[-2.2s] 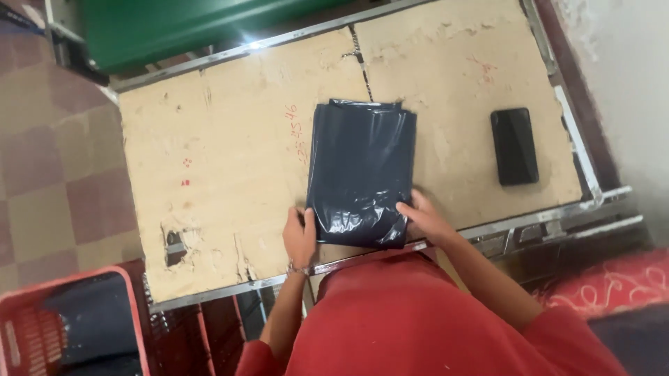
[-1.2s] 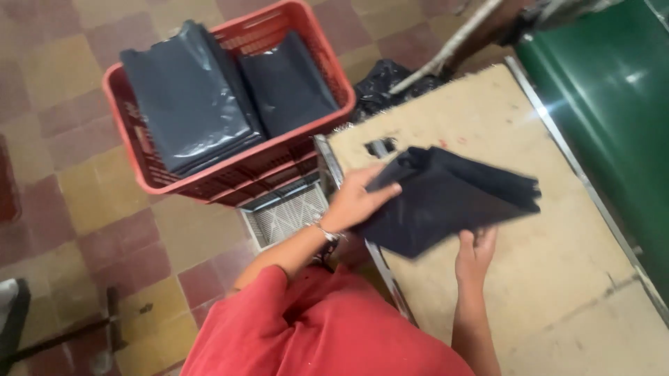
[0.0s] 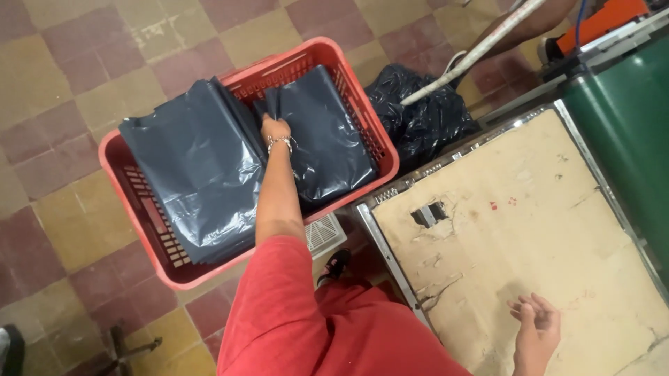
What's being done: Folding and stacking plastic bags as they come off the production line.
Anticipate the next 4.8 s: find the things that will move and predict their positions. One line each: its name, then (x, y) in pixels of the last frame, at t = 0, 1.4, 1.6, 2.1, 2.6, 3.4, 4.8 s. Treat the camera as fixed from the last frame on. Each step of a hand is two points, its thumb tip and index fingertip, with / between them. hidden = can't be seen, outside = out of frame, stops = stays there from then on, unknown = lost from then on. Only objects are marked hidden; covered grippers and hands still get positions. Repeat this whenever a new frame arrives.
left hand: (278, 119)/(269, 113) (532, 289)/(535, 281) (572, 326)/(571, 324) (564, 333)/(555, 333) (567, 335)/(554, 333) (565, 334)/(552, 332) (613, 335)/(604, 332)
right hand: (529, 305)/(534, 296) outside outside outside outside outside outside

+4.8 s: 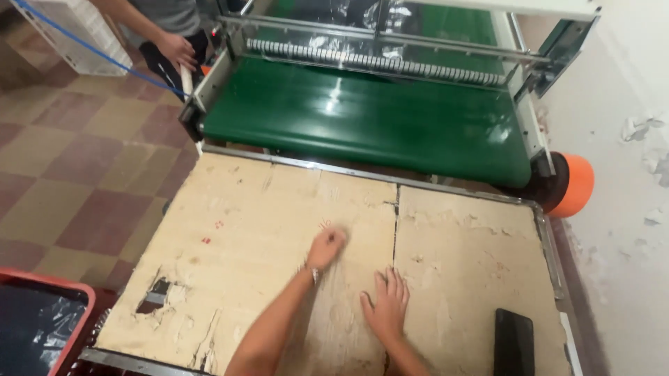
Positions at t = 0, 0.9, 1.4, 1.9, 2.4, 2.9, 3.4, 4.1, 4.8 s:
black plastic bag bundle: (361, 23) (324, 123) (307, 181) (310, 280) (309, 216) (306, 232) (302, 257) (317, 241) (312, 273)
left hand: (343, 235)/(345, 238) (293, 167)/(307, 166) (227, 269)/(238, 265) unknown
right hand: (362, 294)/(376, 274) (405, 295)/(410, 283) (408, 272)/(440, 244) outside (432, 299)/(441, 295) (445, 357)/(451, 363) (315, 367)/(322, 337) (370, 222)/(386, 201) (424, 218)/(429, 207)

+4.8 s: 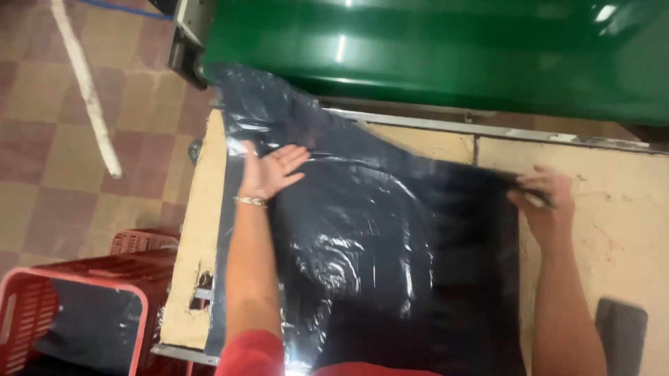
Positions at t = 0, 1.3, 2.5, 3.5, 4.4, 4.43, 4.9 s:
black plastic bag bundle: (366, 251) (369, 270) (353, 281) (366, 286) (421, 309) (420, 310) (439, 343)
left hand: (244, 141)/(298, 145) (246, 161)/(252, 156) (341, 315)/(338, 283) (277, 314)/(286, 304) (340, 300)/(338, 299) (340, 306)/(338, 306) (406, 303)/(385, 282)
right hand: (516, 187)/(527, 173) (496, 177)/(499, 172) (358, 305)/(364, 278) (339, 327)/(344, 290) (410, 361)/(412, 351) (415, 364)/(418, 356) outside/(471, 366)

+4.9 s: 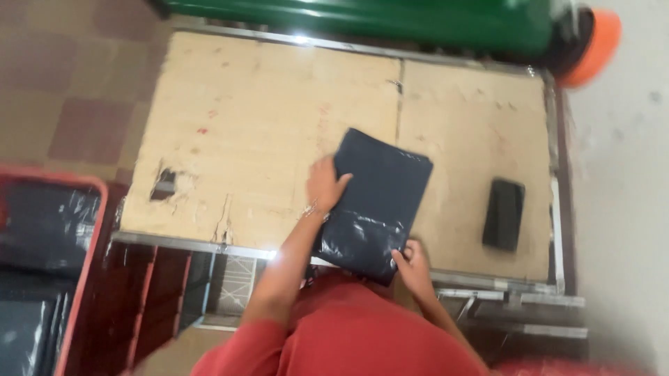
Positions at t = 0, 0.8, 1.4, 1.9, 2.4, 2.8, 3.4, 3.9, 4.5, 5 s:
black plastic bag bundle: (373, 206) outside outside (14, 222) (25, 231) stops
left hand: (347, 175)/(331, 161) outside outside (6, 211)/outside (19, 192)/(4, 198) (68, 205)/(62, 200) (272, 185)/(275, 192) (293, 191)/(292, 196) (291, 203)/(289, 209) (291, 210)/(285, 218)
right hand: (396, 249)/(402, 241) (260, 225)/(261, 200) (234, 215)/(243, 196) (257, 204)/(270, 186) (291, 209)/(305, 189) (339, 198)/(347, 183) unknown

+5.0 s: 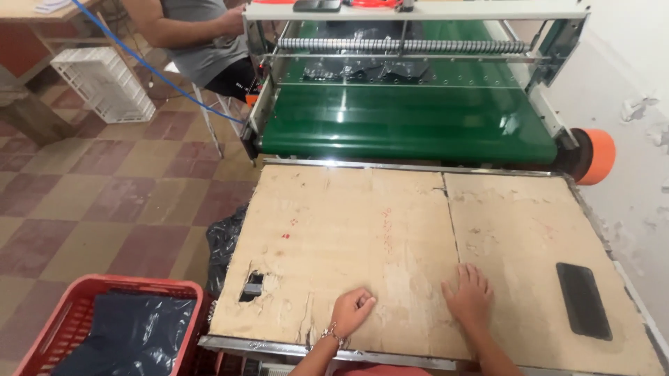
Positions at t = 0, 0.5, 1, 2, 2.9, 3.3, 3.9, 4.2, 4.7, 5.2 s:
left hand: (373, 300)/(368, 308) (373, 302)/(368, 310) (386, 315)/(381, 308) (205, 197)/(159, 187) (354, 259)/(347, 249) (353, 260)/(347, 253) (353, 262)/(348, 255) (353, 263)/(348, 256) (351, 261)/(347, 256) (355, 237)/(351, 237)
right hand: (443, 282)/(461, 267) (444, 283)/(462, 267) (446, 281)/(464, 262) (396, 208)/(381, 177) (445, 276)/(463, 255) stops

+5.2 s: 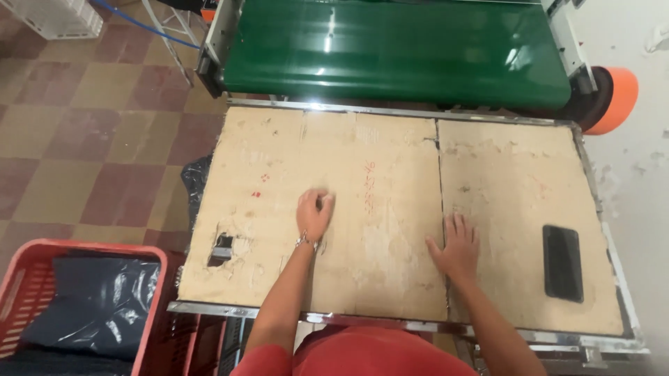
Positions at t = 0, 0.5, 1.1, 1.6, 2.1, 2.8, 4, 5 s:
black plastic bag bundle: outside outside (364, 57) (326, 222) (318, 279) (316, 288) (395, 187) (370, 195)
left hand: (331, 196)/(327, 195) (355, 115)/(354, 119) (338, 121)/(341, 124) (333, 304)/(363, 335) (249, 288)/(232, 287) (198, 318)/(198, 329) (243, 133)/(254, 129) (238, 262)/(233, 265)
right hand: (427, 238)/(447, 217) (431, 242)/(449, 220) (458, 184)/(453, 181) (491, 245)/(481, 233) (460, 277)/(468, 270) (463, 308)/(476, 297) (546, 167)/(543, 154) (492, 273)/(498, 276)

